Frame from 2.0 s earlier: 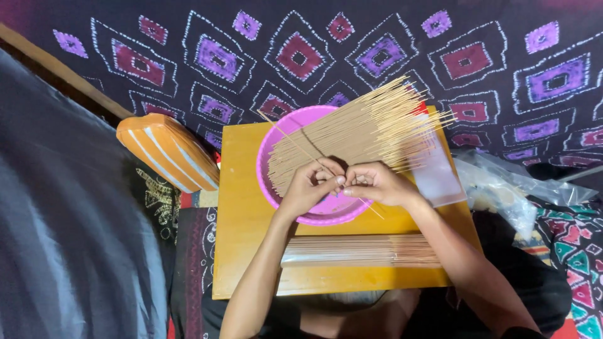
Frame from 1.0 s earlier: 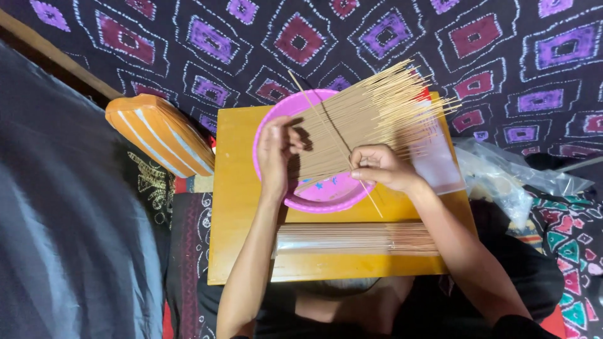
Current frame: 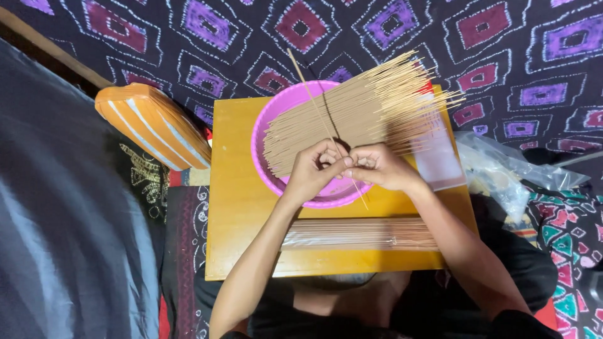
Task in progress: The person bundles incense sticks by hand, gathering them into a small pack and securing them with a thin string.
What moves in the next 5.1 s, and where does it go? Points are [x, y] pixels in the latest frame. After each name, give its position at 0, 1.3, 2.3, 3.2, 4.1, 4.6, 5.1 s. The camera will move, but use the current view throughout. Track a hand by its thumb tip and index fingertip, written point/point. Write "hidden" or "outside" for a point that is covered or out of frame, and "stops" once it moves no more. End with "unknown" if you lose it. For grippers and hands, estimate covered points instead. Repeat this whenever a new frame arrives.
single incense stick: [328, 129] [331, 137] [333, 168] [343, 103] [371, 112] [386, 119] [380, 101]
left hand: [349, 163]/[345, 155] [341, 160]/[341, 151] [240, 119]/[248, 124] [346, 169]/[345, 166] [345, 174]/[345, 172] [347, 173]/[349, 172] [341, 163]/[345, 165]
right hand: [350, 176]/[351, 173] [352, 175]/[351, 171] [354, 186]/[356, 188] [348, 151]/[345, 149] [370, 113]/[365, 113] [472, 31]/[439, 40] [346, 159]/[343, 158]

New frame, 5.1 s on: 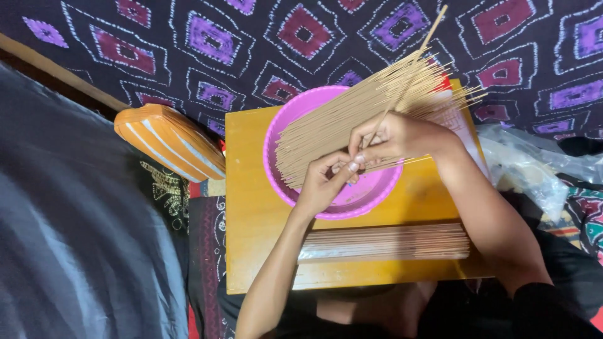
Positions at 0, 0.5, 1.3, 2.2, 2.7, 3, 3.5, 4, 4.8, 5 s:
single incense stick: [395, 98] [396, 112] [401, 103] [396, 93] [412, 112] [397, 107] [412, 118] [420, 125] [415, 125] [395, 111]
left hand: [356, 165]/[361, 167] [360, 172]/[362, 175] [356, 164]/[362, 164] [355, 159]/[357, 153] [359, 166]/[362, 160] [355, 159]/[360, 157] [359, 162]/[362, 163] [359, 163]/[364, 162] [356, 164]/[358, 161] [354, 161]/[358, 157]
right hand: [362, 162]/[358, 160] [365, 164]/[366, 166] [376, 143]/[369, 143] [369, 147]/[359, 151] [501, 36]/[491, 30] [439, 58]/[407, 67] [388, 136]/[381, 132] [475, 89]/[460, 82] [490, 84]/[483, 83] [470, 85]/[454, 70]

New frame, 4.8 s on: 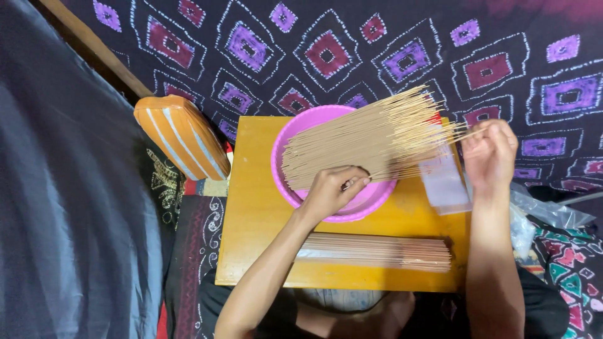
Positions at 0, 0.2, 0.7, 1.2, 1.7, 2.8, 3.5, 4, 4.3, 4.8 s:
single incense stick: [421, 155] [406, 140] [410, 148] [418, 159] [401, 146] [390, 165] [395, 174] [385, 168] [403, 151] [385, 164]
left hand: [365, 182]/[367, 179] [363, 178]/[367, 176] [368, 187]/[374, 184] [367, 188]/[373, 189] [365, 185]/[373, 187] [365, 191]/[371, 191] [367, 200]/[372, 200] [366, 193]/[369, 191] [366, 197]/[370, 195] [368, 197]/[374, 190]
right hand: [489, 130]/[484, 129] [472, 128]/[460, 114] [383, 172]/[376, 169] [495, 120]/[480, 132] [378, 175]/[372, 170] [457, 125]/[440, 122] [449, 131]/[438, 134] [385, 165]/[379, 160] [396, 162]/[390, 161] [383, 174]/[379, 173]

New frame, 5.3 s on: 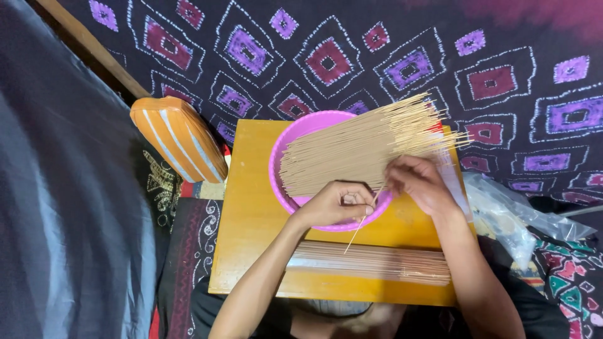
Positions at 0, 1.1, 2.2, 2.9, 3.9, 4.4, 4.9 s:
single incense stick: [386, 179] [360, 155] [377, 155] [361, 167] [361, 181] [376, 156] [355, 153]
left hand: [369, 212]/[373, 206] [368, 192]/[370, 186] [352, 136]/[345, 130] [375, 189]/[370, 184] [276, 134]/[282, 142] [369, 195]/[371, 180] [371, 192]/[367, 186]
right hand: [394, 171]/[391, 171] [376, 211]/[373, 208] [385, 200]/[384, 200] [379, 211]/[380, 210] [386, 208]/[387, 211] [372, 205]/[374, 200] [372, 201]/[372, 201]

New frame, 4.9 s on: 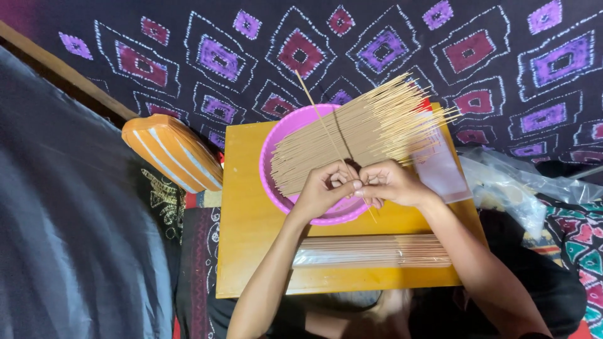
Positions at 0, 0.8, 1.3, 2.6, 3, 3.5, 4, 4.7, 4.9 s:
single incense stick: [336, 147] [338, 174] [327, 153] [350, 114] [323, 149] [320, 173] [327, 168] [356, 123] [340, 149]
left hand: [357, 183]/[353, 178] [261, 136]/[266, 138] [331, 164]/[326, 151] [258, 137]/[260, 145] [347, 167]/[344, 167] [350, 170]/[351, 171] [342, 168]/[344, 168] [292, 133]/[276, 120] [347, 160]/[343, 142]
right hand: [360, 192]/[361, 191] [364, 191]/[364, 193] [366, 173]/[362, 173] [382, 158]/[376, 152] [367, 162]/[361, 160] [360, 171]/[357, 171] [371, 165]/[363, 164] [406, 128]/[398, 128] [390, 151]/[384, 149]

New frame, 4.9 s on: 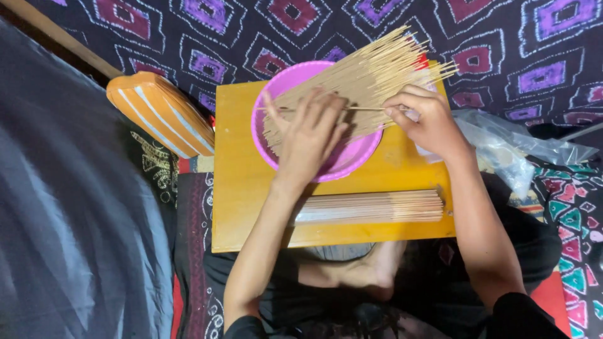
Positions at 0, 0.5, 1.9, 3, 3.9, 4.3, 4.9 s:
single incense stick: [337, 108] [324, 163] [320, 120] [335, 159] [461, 174] [469, 193] [465, 195]
pack of incense sticks in clear plastic sleeve: [366, 207] [366, 207] [366, 207] [366, 207] [369, 199] [333, 194] [329, 193]
left hand: [345, 119]/[341, 99] [361, 160]/[360, 158] [338, 138]/[339, 135] [382, 156]/[381, 157] [382, 221]/[387, 192] [344, 214]/[344, 193] [344, 211]/[343, 192]
right hand: [389, 111]/[384, 109] [381, 163]/[382, 166] [382, 144]/[380, 129] [390, 159]/[385, 157] [519, 183]/[515, 175] [537, 204]/[527, 188] [530, 207]/[521, 189]

